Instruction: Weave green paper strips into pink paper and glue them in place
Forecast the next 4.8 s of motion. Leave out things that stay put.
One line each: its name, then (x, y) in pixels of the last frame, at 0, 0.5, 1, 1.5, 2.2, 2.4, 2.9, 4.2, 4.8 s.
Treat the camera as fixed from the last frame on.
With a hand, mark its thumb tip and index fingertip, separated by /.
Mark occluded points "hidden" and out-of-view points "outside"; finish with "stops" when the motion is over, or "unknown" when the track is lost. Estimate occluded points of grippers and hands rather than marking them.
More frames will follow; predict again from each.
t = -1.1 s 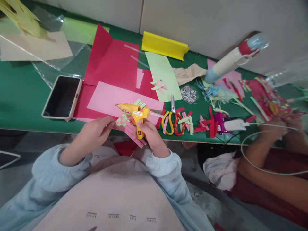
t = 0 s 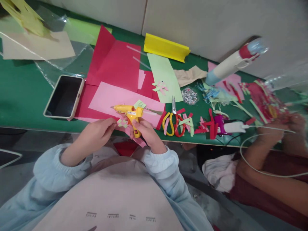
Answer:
yellow hot glue gun: (130, 115) (153, 123) (159, 136) (160, 140) (162, 144) (159, 147) (165, 147) (144, 145) (140, 143)
left hand: (114, 125)/(114, 129) (112, 127)/(114, 127) (116, 131)/(120, 127) (120, 134)/(124, 129) (131, 138)/(128, 133) (131, 137)/(127, 133) (129, 134)/(126, 132) (122, 121)/(121, 124) (122, 122)/(122, 125)
right hand: (132, 118)/(126, 123) (153, 128)/(144, 131) (161, 143)/(150, 140) (161, 148)/(151, 145) (164, 152)/(153, 149) (158, 155)/(149, 152) (166, 156)/(155, 152) (146, 152)/(138, 158) (143, 152)/(137, 158)

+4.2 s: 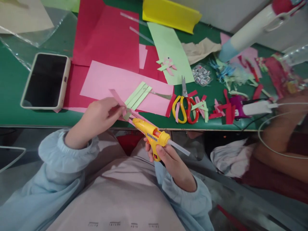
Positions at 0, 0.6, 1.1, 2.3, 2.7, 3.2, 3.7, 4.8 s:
yellow hot glue gun: (153, 135) (147, 134) (148, 134) (145, 134) (144, 135) (144, 135) (146, 133) (145, 132)
right hand: (156, 144)/(146, 151) (152, 144)/(145, 151) stops

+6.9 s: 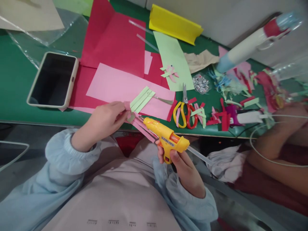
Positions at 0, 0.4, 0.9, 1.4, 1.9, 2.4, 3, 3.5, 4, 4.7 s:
yellow hot glue gun: (166, 137) (194, 138) (196, 138) (195, 140) (195, 140) (226, 139) (201, 139) (194, 139) (190, 138) (183, 130)
left hand: (127, 113)/(125, 118) (131, 120)/(130, 117) (129, 125)/(131, 122) (127, 126)/(132, 121) (126, 128)/(132, 124) (127, 127)/(133, 121) (127, 127)/(133, 122) (127, 125)/(132, 119) (120, 130)/(121, 130) (124, 129)/(126, 129)
right hand: (170, 148)/(161, 158) (195, 147)/(180, 145) (199, 149)/(181, 145) (201, 153)/(181, 147) (201, 153)/(181, 147) (232, 153)/(202, 143) (205, 151)/(185, 143) (199, 150)/(179, 143) (195, 149)/(174, 142) (187, 140)/(170, 137)

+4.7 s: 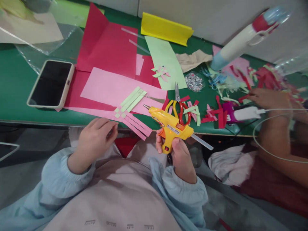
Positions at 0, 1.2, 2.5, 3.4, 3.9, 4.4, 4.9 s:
yellow hot glue gun: (170, 126) (169, 124) (175, 125) (146, 125) stops
left hand: (116, 127)/(118, 127) (118, 122)/(124, 116) (132, 116)/(130, 117) (117, 103)/(115, 106) stops
right hand: (174, 135)/(159, 134) (170, 133)/(158, 136) (174, 134)/(160, 131) (151, 132)/(149, 144) (149, 132)/(147, 141) (150, 134)/(148, 142) (150, 134)/(149, 144)

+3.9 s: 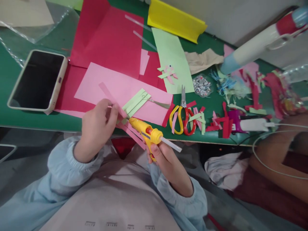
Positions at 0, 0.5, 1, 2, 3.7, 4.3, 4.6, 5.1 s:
yellow hot glue gun: (147, 133) (147, 133) (146, 134) (146, 134) (155, 135) (172, 134) (172, 133) (162, 132)
right hand: (152, 143)/(149, 152) (152, 145)/(149, 153) (152, 145)/(150, 155) (152, 143)/(150, 153) (160, 144)/(156, 160) (178, 146)/(157, 147) (178, 144)/(157, 144) (168, 142)/(150, 144)

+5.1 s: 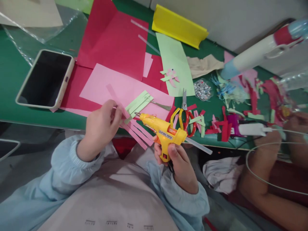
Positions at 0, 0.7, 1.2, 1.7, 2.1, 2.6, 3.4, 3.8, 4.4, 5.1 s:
yellow hot glue gun: (164, 133) (180, 138) (189, 132) (182, 129) (183, 128) (184, 129) (180, 131) (178, 132) (178, 140) (164, 129)
left hand: (119, 108)/(116, 111) (121, 113)/(118, 115) (121, 111)/(117, 113) (122, 112)/(119, 114) (126, 116)/(124, 117) (122, 125)/(131, 121) (123, 126)/(130, 121) (123, 127)/(130, 120) (118, 126)/(124, 120) (134, 139)/(130, 136)
right hand: (170, 143)/(152, 144) (189, 151)/(163, 144) (197, 146)/(172, 141) (186, 139)/(168, 137) (187, 139)/(168, 136) (188, 140)/(168, 136) (185, 143)/(164, 139) (183, 144)/(163, 140) (184, 152)/(163, 147) (168, 140)/(155, 144)

